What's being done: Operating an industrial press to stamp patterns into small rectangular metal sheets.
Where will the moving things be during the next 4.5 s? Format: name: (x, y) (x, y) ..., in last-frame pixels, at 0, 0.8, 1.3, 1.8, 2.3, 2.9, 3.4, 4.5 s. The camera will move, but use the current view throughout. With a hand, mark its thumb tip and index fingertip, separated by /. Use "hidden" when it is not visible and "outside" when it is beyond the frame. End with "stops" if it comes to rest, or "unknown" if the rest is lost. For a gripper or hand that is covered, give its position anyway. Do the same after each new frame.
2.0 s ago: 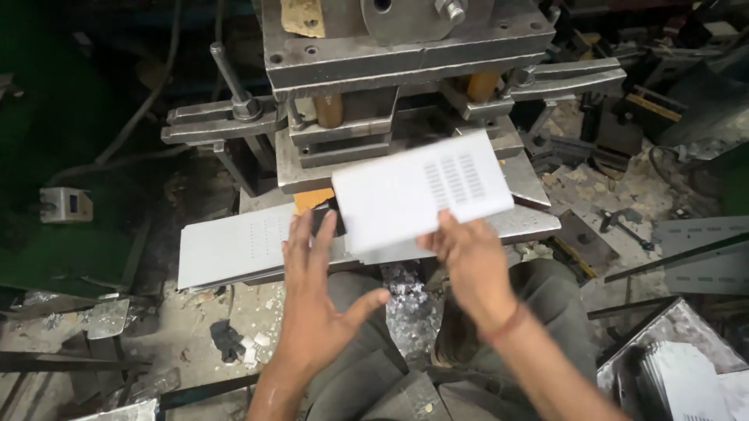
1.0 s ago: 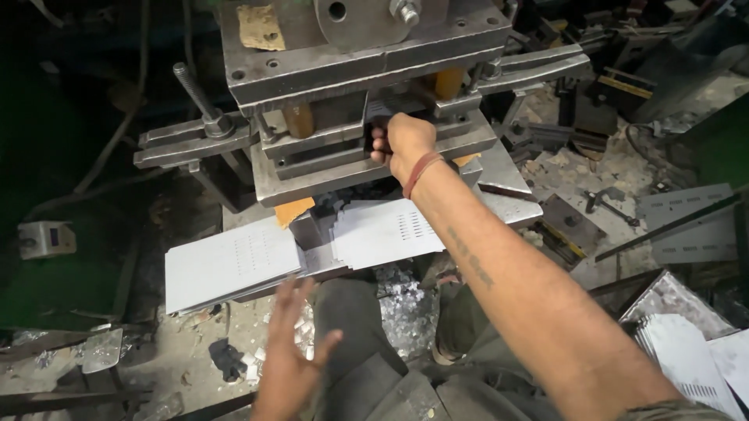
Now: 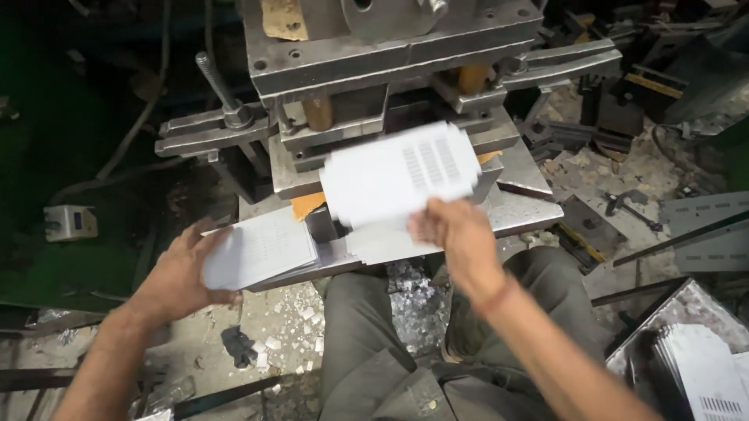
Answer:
slotted metal sheet: (400, 175) (399, 233) stops
slotted metal sheet: (258, 250) (236, 277) (408, 180) (409, 138) (414, 102) (415, 96) (410, 96) (393, 108)
left hand: (239, 305)/(226, 226) (183, 278)/(180, 260) (266, 292)/(259, 261) (291, 323)/(287, 294) (294, 338)/(289, 309) (317, 341)/(313, 313) (317, 341)/(313, 317) (238, 301)/(226, 229)
right hand: (435, 201)/(421, 196) (352, 331)/(339, 307) (424, 187)/(417, 190) (439, 155)/(430, 157) (425, 123)/(413, 115) (420, 120)/(406, 118) (426, 118)/(411, 113) (421, 114)/(408, 120)

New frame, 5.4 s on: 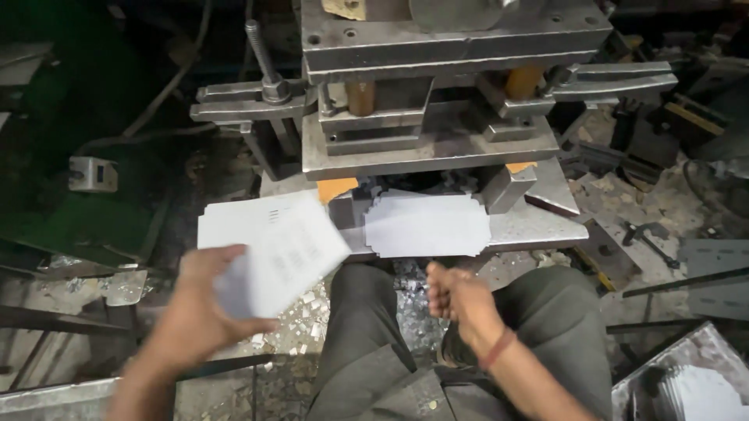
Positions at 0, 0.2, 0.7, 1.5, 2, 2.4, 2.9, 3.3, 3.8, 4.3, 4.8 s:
slotted metal sheet: (281, 257) (388, 250) (456, 120) (464, 86) (464, 85) (465, 89) (469, 93) (434, 220) stops
slotted metal sheet: (236, 222) (236, 222) (236, 222) (236, 222) (236, 222) (286, 214) (275, 215) (254, 249) (417, 217) (478, 91) (479, 86)
left hand: (277, 328)/(242, 249) (380, 318)/(341, 232) (361, 296)/(328, 236) (354, 325)/(335, 270) (345, 295)/(346, 255) (264, 262)/(261, 187) (242, 265)/(237, 191) (254, 317)/(212, 243) (398, 284)/(365, 185) (372, 281)/(340, 220) (362, 306)/(345, 248)
right hand: (430, 269)/(428, 286) (395, 291)/(390, 281) (478, 143)/(468, 144) (472, 107)/(455, 102) (460, 113)/(442, 105) (468, 106)/(446, 109) (465, 107)/(458, 112) (460, 252)/(451, 252) (439, 245)/(428, 243) (471, 117)/(458, 115) (469, 108)/(455, 103)

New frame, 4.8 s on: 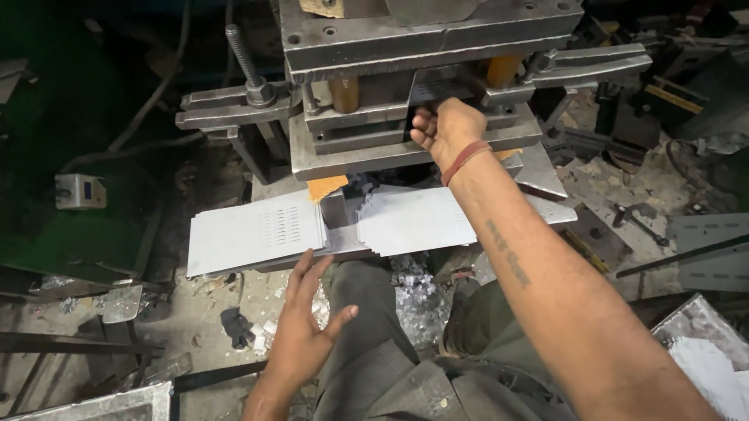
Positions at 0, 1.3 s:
left hand: (352, 312)/(331, 256) (241, 282)/(243, 203)

